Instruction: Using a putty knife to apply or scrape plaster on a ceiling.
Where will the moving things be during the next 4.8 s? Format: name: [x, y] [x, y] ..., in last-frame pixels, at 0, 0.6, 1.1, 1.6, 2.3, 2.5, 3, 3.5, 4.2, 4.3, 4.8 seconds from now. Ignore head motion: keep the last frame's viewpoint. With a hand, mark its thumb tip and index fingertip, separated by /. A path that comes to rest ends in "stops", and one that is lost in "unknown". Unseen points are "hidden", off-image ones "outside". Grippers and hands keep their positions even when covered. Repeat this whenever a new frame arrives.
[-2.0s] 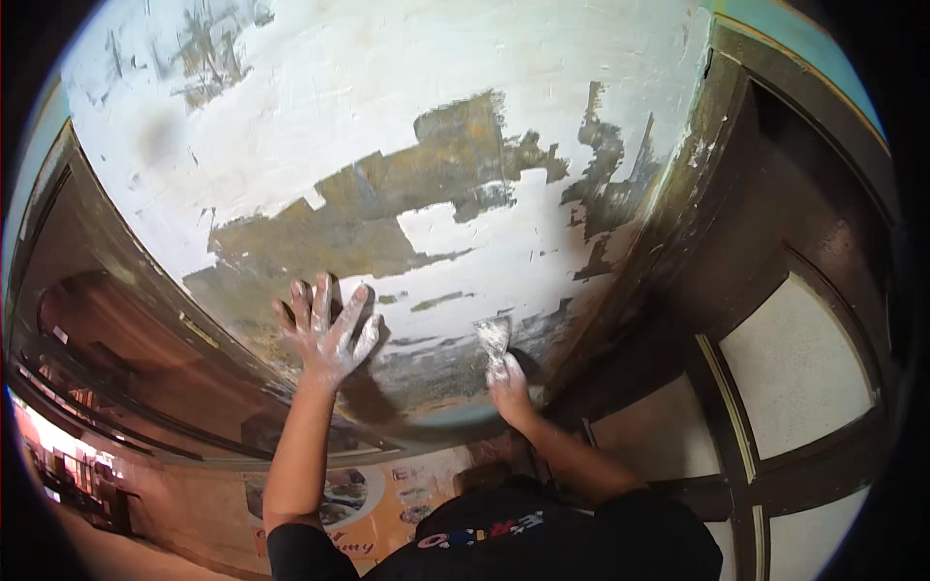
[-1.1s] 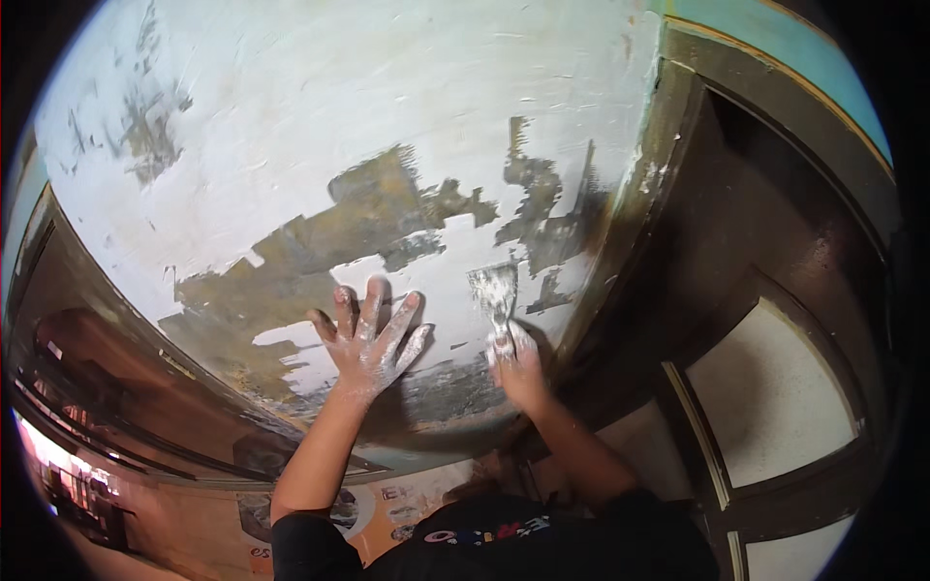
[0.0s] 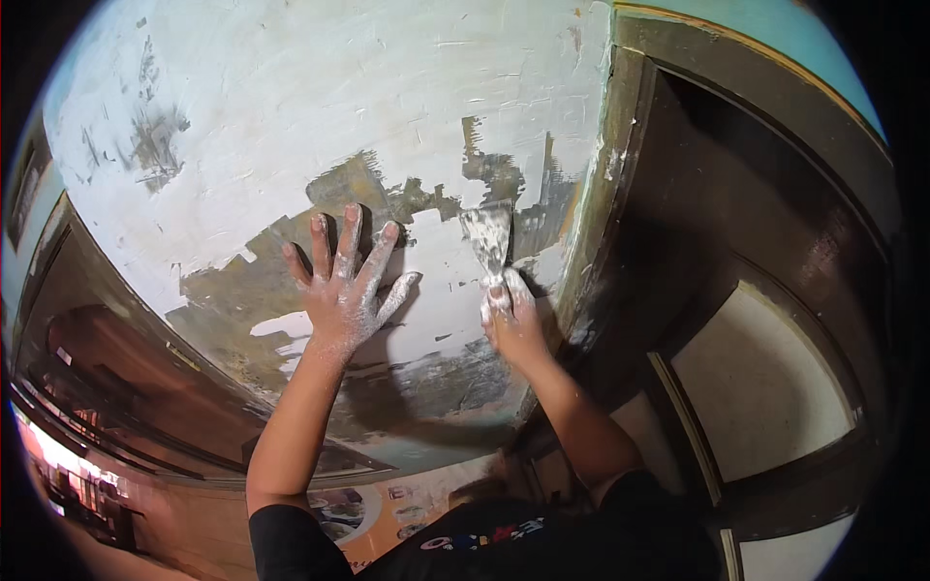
metal putty knife with yellow handle: [491, 251] [480, 257] [522, 168] [515, 117] [482, 105] [482, 142] [466, 71] outside outside outside [549, 63]
left hand: [402, 271]/[391, 227] [369, 221]/[362, 164] [372, 197]/[371, 131] [390, 152]/[396, 79] [396, 156]/[394, 84] [389, 153]/[392, 79] [373, 85]/[374, 6] outside outside outside [389, 23]/outside
right hand: [492, 294]/[485, 300] [482, 294]/[475, 291] [529, 222]/[538, 196] [527, 183]/[530, 153] [494, 181]/[499, 139] [493, 202]/[498, 160] [474, 142]/[489, 94] outside [526, 50]/[532, 11] outside [550, 126]/[562, 84]

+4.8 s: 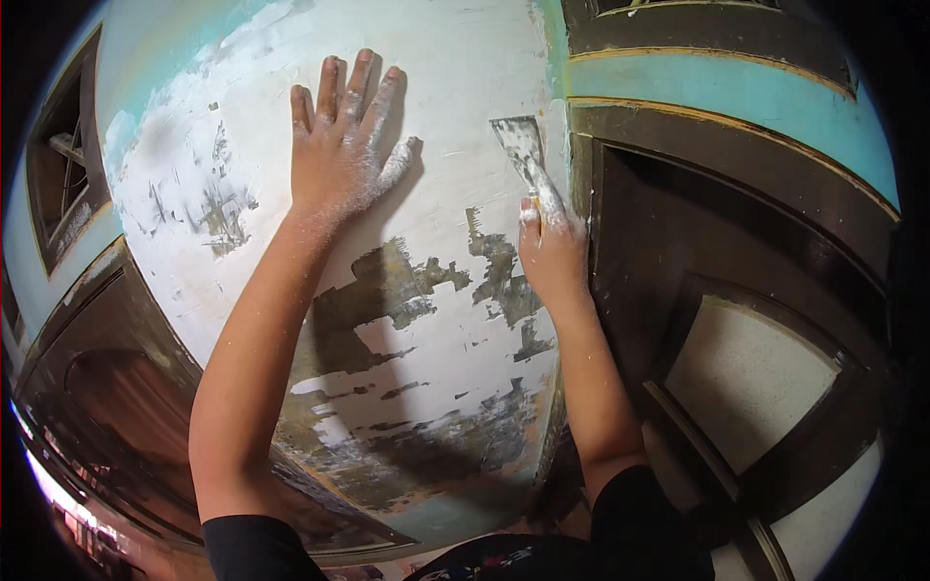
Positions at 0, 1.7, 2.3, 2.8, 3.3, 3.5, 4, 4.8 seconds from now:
metal putty knife with yellow handle: [523, 155] [343, 124] [335, 167] [306, 111] [322, 156] [346, 223] [378, 272] [456, 357]
left hand: [405, 135]/[400, 68] [229, 150]/[213, 98] unknown
right hand: [529, 205]/[535, 171] [359, 182]/[359, 124] [351, 228]/[354, 191] [320, 173]/[326, 124] [340, 219]/[339, 171] [365, 283]/[358, 233] [395, 322]/[387, 277] [463, 386]/[462, 361]

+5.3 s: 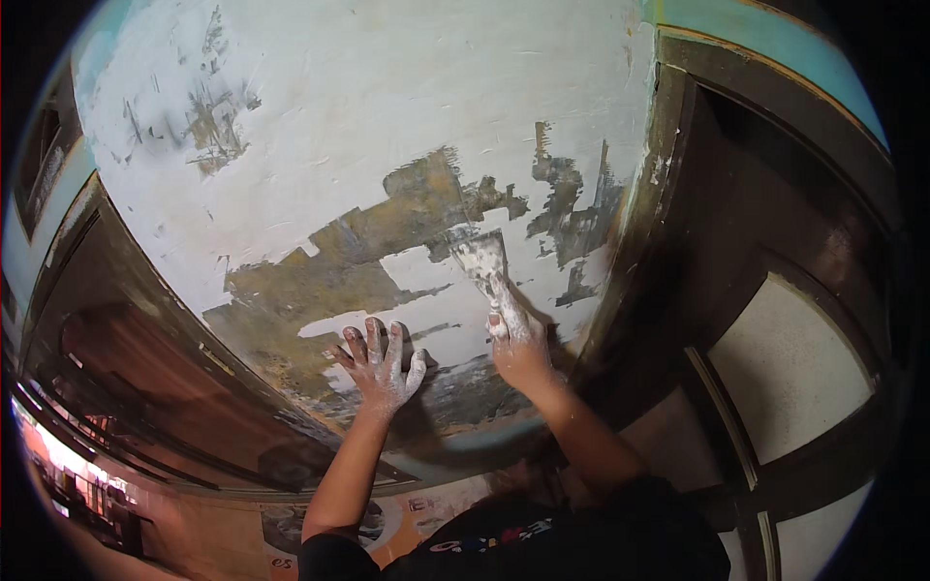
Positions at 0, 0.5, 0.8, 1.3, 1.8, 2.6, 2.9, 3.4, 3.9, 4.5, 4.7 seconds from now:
metal putty knife with yellow handle: [485, 270] [511, 300] [508, 253] [532, 262] [518, 208] [535, 155] [571, 143] [572, 155] [575, 228] [601, 154] [608, 192]
left hand: [416, 353]/[393, 322] [425, 359]/[406, 328] [419, 357]/[402, 328] [418, 285]/[374, 235] [430, 203]/[406, 141] [420, 212]/[404, 148] [452, 172]/[446, 102] unknown
right hand: [496, 323]/[495, 291] [515, 336]/[518, 305] [515, 307]/[516, 275] [536, 302]/[540, 264] [522, 265]/[529, 223] [538, 224]/[544, 184] [569, 209]/[571, 177] [566, 216]/[577, 180] [571, 272]/[583, 236] [589, 222]/[600, 181] [596, 235]/[619, 195]

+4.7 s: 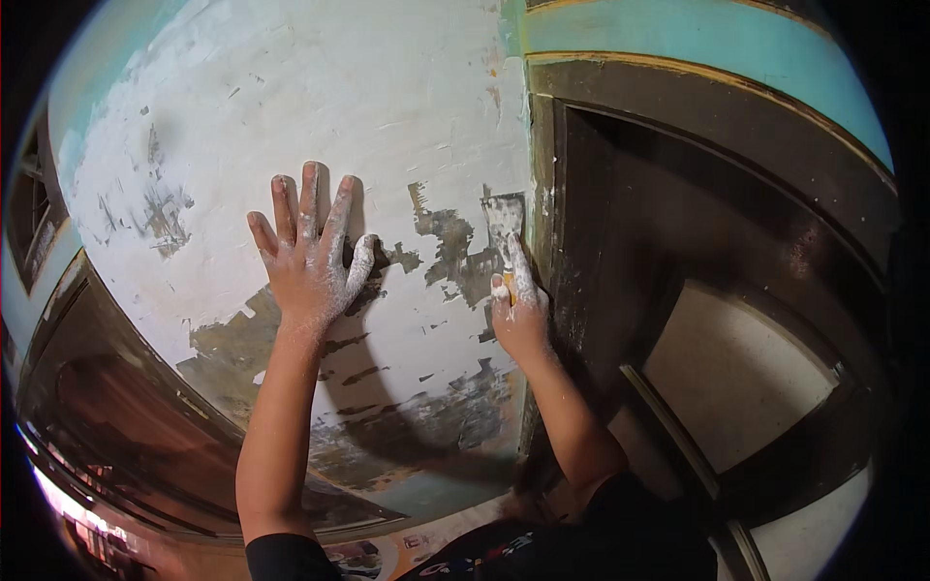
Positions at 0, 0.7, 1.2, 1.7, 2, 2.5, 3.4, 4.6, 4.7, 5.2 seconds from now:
metal putty knife with yellow handle: [506, 229] [504, 179] [507, 127] [517, 151] [542, 154] [543, 142] [528, 126] [502, 124] [500, 104] [497, 125]
right hand: [500, 272]/[515, 231] [497, 232]/[516, 187] [497, 196]/[512, 151] [503, 210]/[517, 175] [533, 205]/[529, 177] [542, 190]/[521, 195] [517, 170]/[516, 148] [494, 180]/[514, 128] [494, 164]/[514, 116] [488, 178]/[512, 124]

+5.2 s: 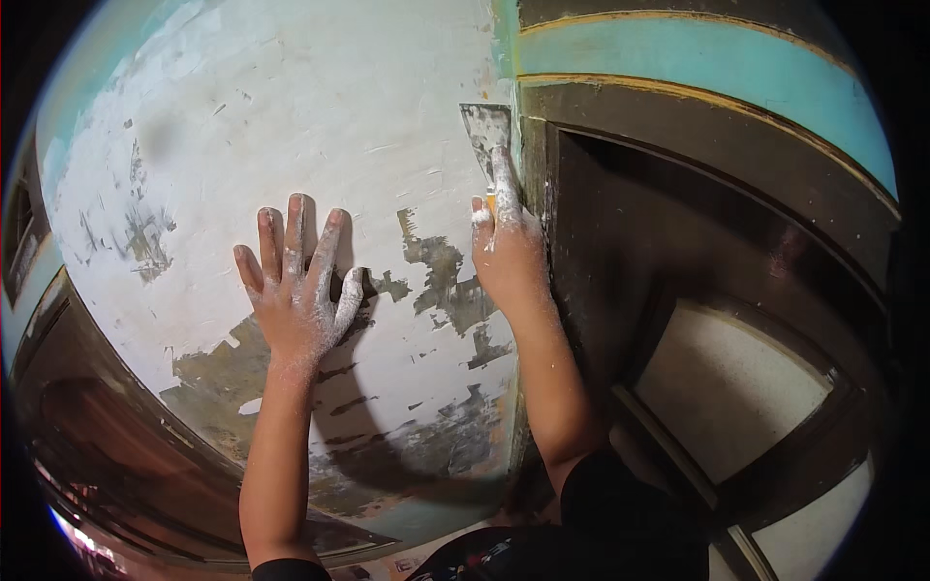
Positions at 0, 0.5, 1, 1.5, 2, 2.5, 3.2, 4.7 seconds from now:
metal putty knife with yellow handle: [490, 147] [496, 129] [432, 323] [447, 341] [441, 402] [412, 401] [402, 396] [419, 374]
left hand: [345, 268]/[337, 213] [345, 266]/[338, 213] [349, 271]/[340, 218] [377, 396]/[368, 367] [370, 430]/[352, 403] [330, 426]/[299, 403] unknown
right hand: [480, 202]/[505, 145] [479, 191]/[512, 134] [448, 368]/[448, 336] [456, 386]/[456, 356] [450, 432]/[448, 404] [416, 433]/[415, 406] [404, 427]/[405, 429] [424, 403]/[424, 418]

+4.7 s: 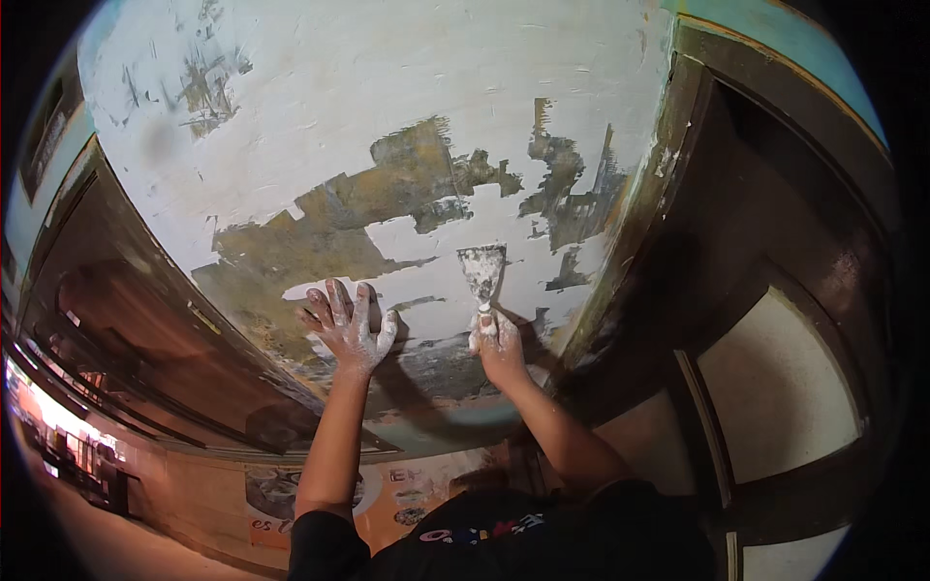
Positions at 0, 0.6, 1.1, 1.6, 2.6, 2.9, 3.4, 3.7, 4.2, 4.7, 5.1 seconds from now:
metal putty knife with yellow handle: [484, 285] [510, 337] [519, 309] [543, 336] [532, 358] [491, 357] [480, 357] [476, 362] [471, 360] [473, 366] [473, 370]
left hand: [388, 311]/[365, 281] [386, 310]/[363, 279] [381, 313]/[357, 282] [382, 314]/[357, 285] [381, 317]/[358, 288] [381, 318]/[357, 290] [383, 324]/[360, 296] [383, 322]/[363, 294] [384, 325]/[364, 297] [384, 325]/[370, 298] [385, 326]/[373, 300]
right hand: [484, 317]/[478, 333] [511, 356]/[504, 370] [519, 334]/[513, 353] [538, 352]/[531, 362] [529, 370]/[523, 382] [488, 373]/[486, 381] [479, 384]/[478, 385] [477, 388]/[478, 386] stops

